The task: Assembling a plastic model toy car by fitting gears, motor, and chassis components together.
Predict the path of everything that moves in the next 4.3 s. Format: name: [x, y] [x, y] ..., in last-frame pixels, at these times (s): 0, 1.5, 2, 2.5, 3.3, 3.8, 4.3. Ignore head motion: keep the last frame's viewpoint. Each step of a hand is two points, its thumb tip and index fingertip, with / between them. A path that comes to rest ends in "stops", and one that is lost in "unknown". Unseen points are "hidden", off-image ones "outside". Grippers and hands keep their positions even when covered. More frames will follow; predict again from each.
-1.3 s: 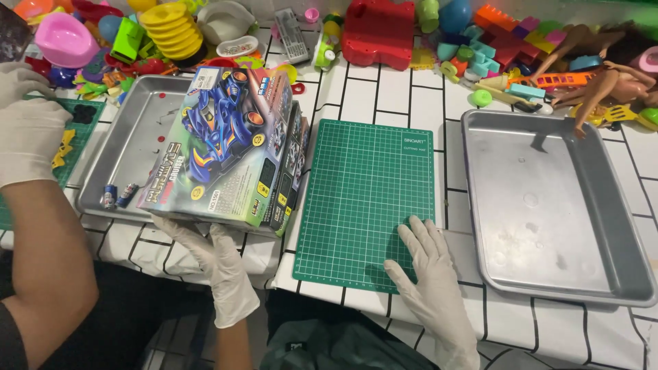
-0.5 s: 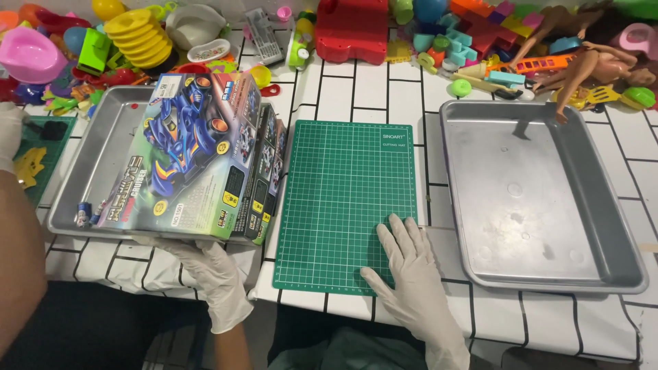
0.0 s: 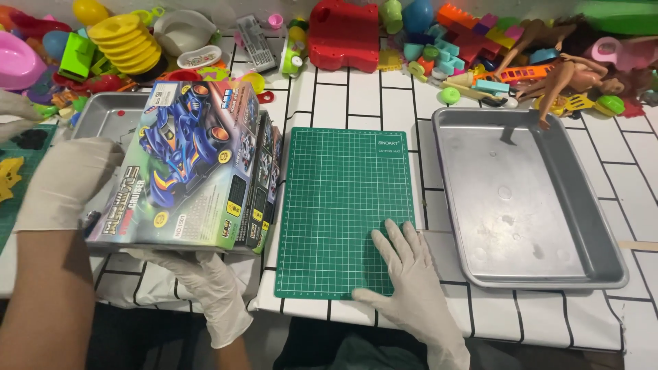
box lid with blue car artwork: [179, 164] [179, 164] [179, 164] [188, 160] [357, 208] [335, 252] [353, 229]
left hand: [106, 160]/[109, 169] [62, 153]/[28, 136] [155, 245]/[107, 242] [138, 247]/[80, 240] [325, 255]/[280, 228] [264, 274]/[245, 245] [298, 247]/[268, 214]
right hand: [354, 294]/[373, 231] [277, 298]/[279, 240] [262, 262]/[273, 211] [226, 220]/[256, 172] [399, 271]/[411, 236] [413, 251]/[431, 227] [421, 261]/[447, 237]

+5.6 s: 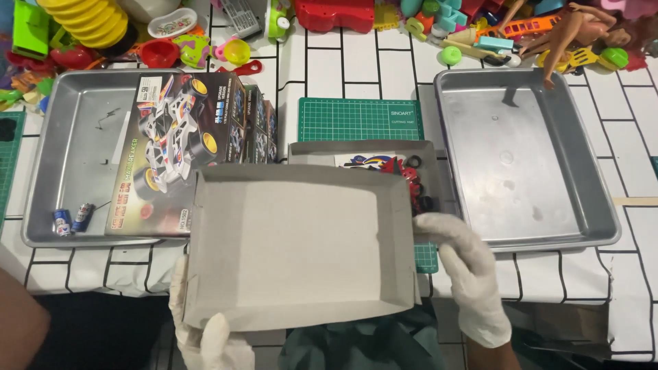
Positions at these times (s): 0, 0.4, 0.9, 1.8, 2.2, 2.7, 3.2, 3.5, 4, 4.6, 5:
box lid with blue car artwork: [302, 247] [317, 306] [341, 269] [377, 231] [365, 223] [371, 230] [586, 137] [602, 134] [625, 130] [411, 62] [341, 63]
gray cardboard box base: [362, 164] [360, 184] [457, 118] [380, 218] [365, 218] [371, 226] [584, 134] [581, 136] [604, 131] [411, 57] [341, 59]
black toy car chassis: hidden [354, 193] [442, 131] [346, 232] [335, 230] [332, 246] [527, 117] [539, 129] [506, 144] stops
red toy car body shell: [396, 169] [396, 169] [490, 122] [397, 210] [387, 208] [395, 215] [612, 162] [573, 155] [530, 180] stops
colorful sticker sheet: [362, 161] [362, 161] [452, 99] [364, 195] [356, 196] [357, 199] [614, 113] [577, 127] [528, 146] stops
left hand: [226, 320]/[192, 270] [220, 340]/[201, 282] [270, 304]/[249, 255] [328, 264]/[280, 231] [327, 272]/[309, 248] [316, 282]/[297, 271] [356, 258]/[337, 221] stops
right hand: [446, 243]/[430, 222] [431, 194]/[436, 184] [551, 160]/[555, 136] [467, 219]/[465, 205] [433, 232]/[452, 195] [459, 229]/[446, 198] [625, 237]/[632, 225] [571, 218]/[626, 209] [594, 214]/[640, 205] [500, 75]/[489, 101] [416, 60]/[413, 64]

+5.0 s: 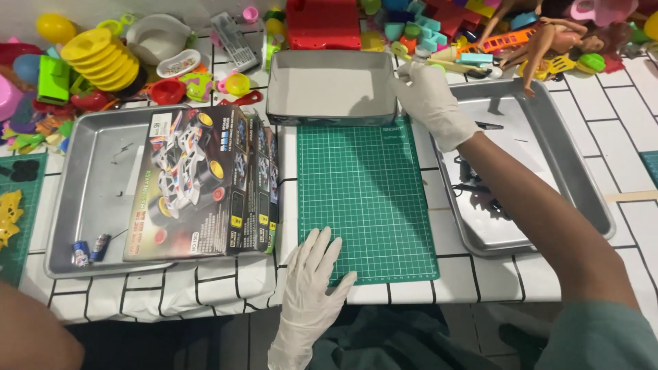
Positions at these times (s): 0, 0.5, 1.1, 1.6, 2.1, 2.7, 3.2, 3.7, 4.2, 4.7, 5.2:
black toy car chassis: [469, 170] [469, 170] [469, 170] [469, 170] [469, 170] [485, 148] [491, 123] [441, 144] [354, 230] [355, 224] [355, 224]
red toy car body shell: [513, 186] [513, 186] [513, 186] [513, 186] [513, 186] [513, 186] [513, 186] [513, 186] [513, 186] [538, 169] [492, 142]
colorful sticker sheet: [519, 154] [505, 144] [369, 79] [370, 73] stops
left hand: [354, 272]/[339, 240] [355, 267]/[343, 238] [354, 268]/[341, 239] [352, 266]/[339, 239] [353, 271]/[341, 239] [362, 282]/[342, 239] [364, 290]/[346, 253] [361, 282]/[335, 240] [344, 252]/[332, 230] [351, 262]/[338, 241] [350, 265]/[334, 240]
right hand: [400, 83]/[399, 86] [504, 158]/[519, 161] [373, 60]/[367, 59] [363, 116]/[351, 110] [465, 164]/[481, 132] [473, 193]/[473, 156] [517, 130]/[513, 120] [489, 126]/[489, 94] [482, 156]/[471, 143] [514, 176]/[510, 167] [530, 129]/[524, 112]

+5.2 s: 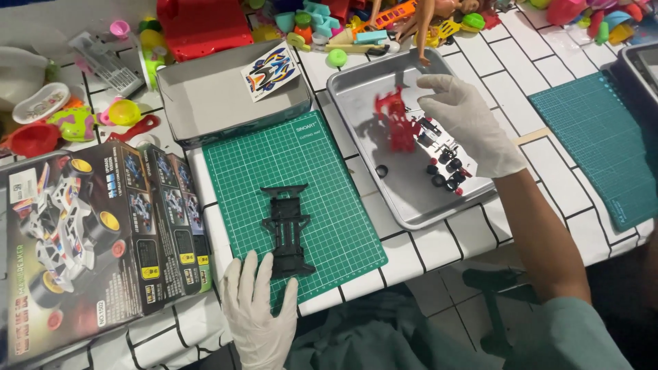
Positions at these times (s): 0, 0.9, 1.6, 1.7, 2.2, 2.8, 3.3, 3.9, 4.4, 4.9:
red toy car body shell: [396, 119] [368, 122] stops
small metal contact strip: hidden hidden [436, 145] [437, 142] [300, 178] [293, 196] [286, 211] [281, 218] [281, 214] hidden
left hand: [293, 277]/[268, 257] [295, 286]/[280, 266] [295, 286]/[280, 265] [294, 284]/[271, 261] [320, 282]/[262, 244] [311, 277]/[264, 244] [317, 274]/[261, 238] [322, 268]/[259, 231] stops
right hand: [422, 100]/[415, 84] [456, 142]/[451, 149] [447, 146]/[439, 150] [449, 142]/[441, 145] [308, 170]/[310, 177] [345, 189]/[330, 181] [290, 212]/[281, 211] [283, 219]/[277, 220] [283, 217]/[278, 212] [288, 210]/[260, 204]

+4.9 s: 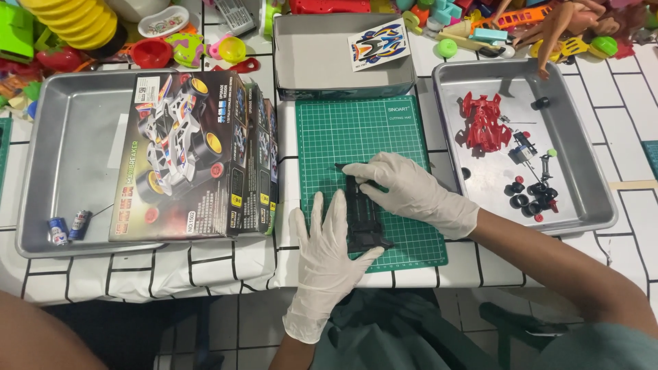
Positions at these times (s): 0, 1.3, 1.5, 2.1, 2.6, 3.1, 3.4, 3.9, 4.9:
right hand: [365, 182]/[347, 167] [508, 143]/[497, 124] [559, 145]/[554, 136] [512, 132]/[496, 122] [534, 118]/[515, 112] [527, 131]/[512, 119] [526, 130]/[509, 121] [490, 166]/[473, 159] [493, 168]/[472, 167]

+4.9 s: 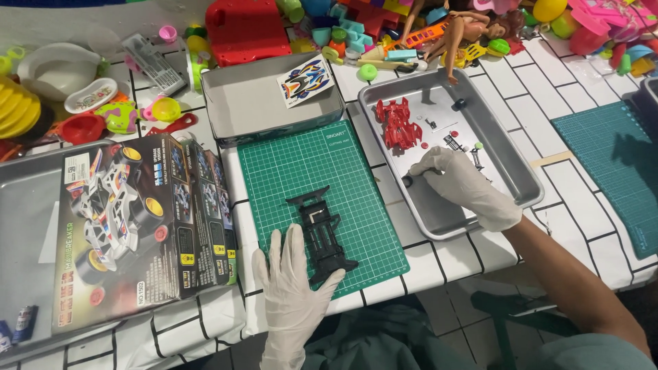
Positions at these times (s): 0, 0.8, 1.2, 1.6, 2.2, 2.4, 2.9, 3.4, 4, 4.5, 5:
right hand: [429, 173]/[411, 175] [429, 177]/[417, 171] [426, 174]/[416, 170] [430, 168]/[421, 167] [424, 178]/[428, 185] [427, 174]/[430, 188] [419, 180]/[414, 177] [423, 176]/[414, 167] [331, 200]/[311, 177] [322, 211]/[305, 196] [324, 217]/[303, 205]

